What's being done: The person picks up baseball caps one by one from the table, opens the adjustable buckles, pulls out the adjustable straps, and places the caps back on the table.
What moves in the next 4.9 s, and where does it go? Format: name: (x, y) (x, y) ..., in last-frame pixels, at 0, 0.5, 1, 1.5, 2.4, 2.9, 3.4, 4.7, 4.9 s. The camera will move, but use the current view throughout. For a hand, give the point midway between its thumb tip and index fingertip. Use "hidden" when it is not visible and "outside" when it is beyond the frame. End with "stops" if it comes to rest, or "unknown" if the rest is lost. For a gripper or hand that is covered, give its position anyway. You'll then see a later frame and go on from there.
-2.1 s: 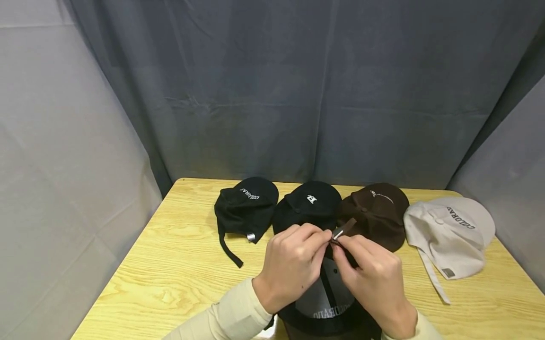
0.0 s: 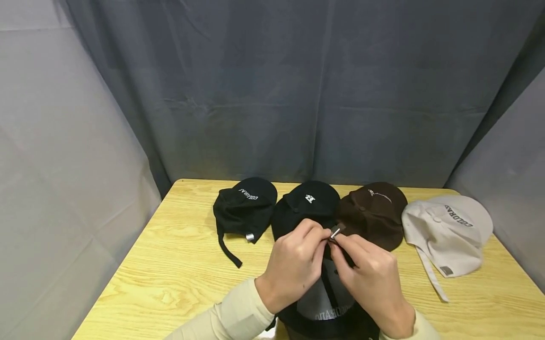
left hand: (334, 234) (335, 236) (333, 233) (334, 238) (332, 235) (327, 232) (321, 232) (325, 243) (326, 243)
right hand: (338, 240) (339, 238) (336, 236) (337, 240) (338, 239) (346, 234) (340, 240) (330, 250) (332, 249)

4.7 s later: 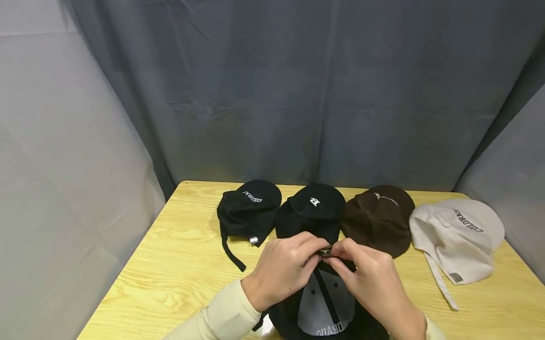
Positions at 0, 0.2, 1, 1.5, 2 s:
brown Colorado baseball cap: (324, 302) (326, 303) (324, 304) (282, 281) (209, 208)
left hand: (331, 248) (331, 248) (328, 251) (290, 228) (196, 142)
right hand: (336, 255) (338, 255) (336, 258) (341, 270) (349, 271)

